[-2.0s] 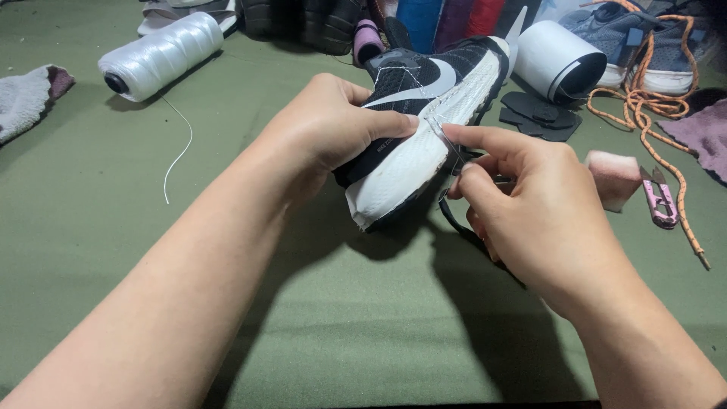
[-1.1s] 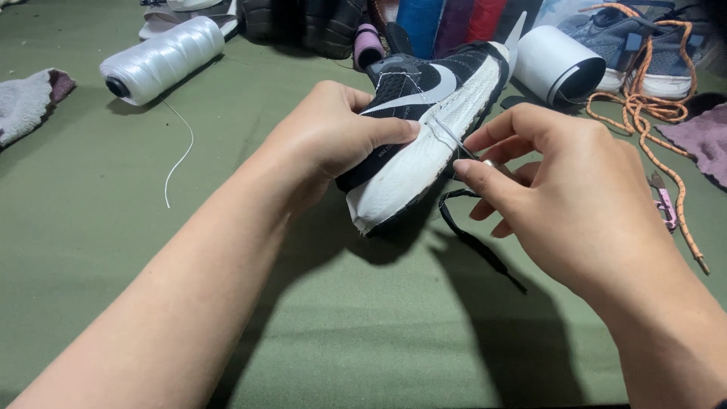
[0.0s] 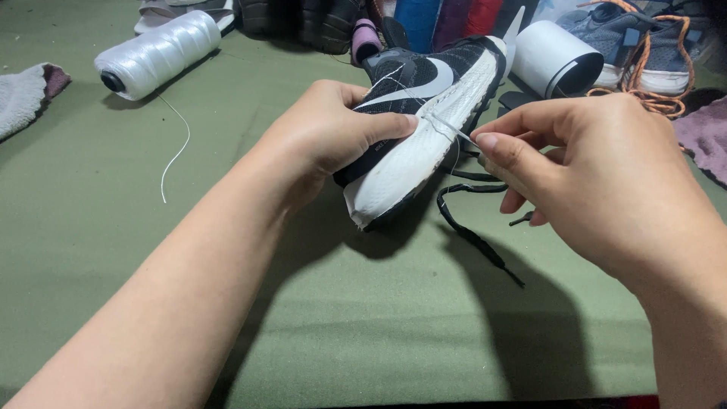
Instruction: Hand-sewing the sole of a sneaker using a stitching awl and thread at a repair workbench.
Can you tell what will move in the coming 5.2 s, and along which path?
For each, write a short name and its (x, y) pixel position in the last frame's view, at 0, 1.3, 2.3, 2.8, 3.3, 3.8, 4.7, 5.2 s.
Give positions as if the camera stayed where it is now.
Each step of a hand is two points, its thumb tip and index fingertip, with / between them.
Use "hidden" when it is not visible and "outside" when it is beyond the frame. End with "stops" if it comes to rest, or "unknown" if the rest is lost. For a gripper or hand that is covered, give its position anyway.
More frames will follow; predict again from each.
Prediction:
black and white sneaker: (420, 125) (423, 126) (421, 127) (395, 127) (390, 125) (397, 127) stops
wooden-handled stitching awl: (475, 142) (477, 148) (466, 159) (447, 143) (436, 125) (441, 128) (446, 128) (452, 128)
white stitching thread: (389, 77) (389, 77) (389, 77) (389, 77) (389, 77) (378, 98) (388, 101) (387, 104)
left hand: (416, 128)/(409, 129) (418, 129)/(410, 132) (417, 129)/(409, 133) (351, 76)/(330, 119) (338, 80)/(326, 111) (372, 96)/(371, 97) (379, 100)/(382, 107) (366, 107)/(381, 111)
right hand: (486, 138)/(477, 159) (485, 142)/(484, 169) (472, 145)/(465, 182) (453, 142)/(450, 154) (445, 122)/(447, 139) (447, 123)/(451, 144) (435, 144)/(458, 128) (444, 146)/(461, 128)

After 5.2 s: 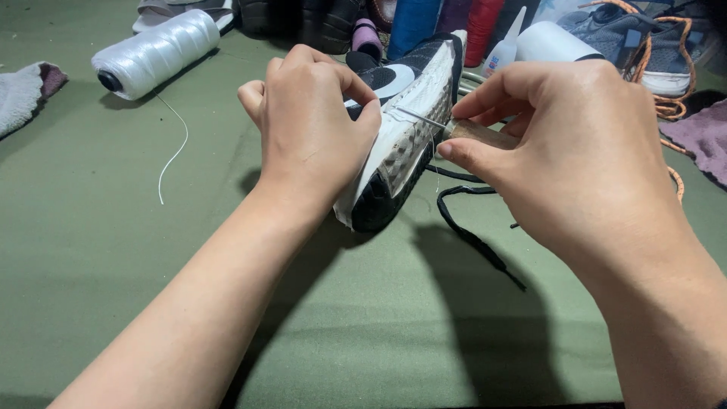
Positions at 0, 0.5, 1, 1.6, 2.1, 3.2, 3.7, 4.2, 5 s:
wooden-handled stitching awl: (450, 128) (447, 123) (445, 126) (442, 130) (439, 130) (449, 134) (447, 132) (436, 129) (432, 128)
right hand: (442, 147)/(459, 129) (435, 141)/(455, 123) (437, 145)/(454, 126) (442, 139)/(455, 135) (436, 138)/(451, 136) (445, 140)/(457, 135) (445, 138)/(457, 133) (430, 134)/(444, 134) (431, 130)/(440, 135)

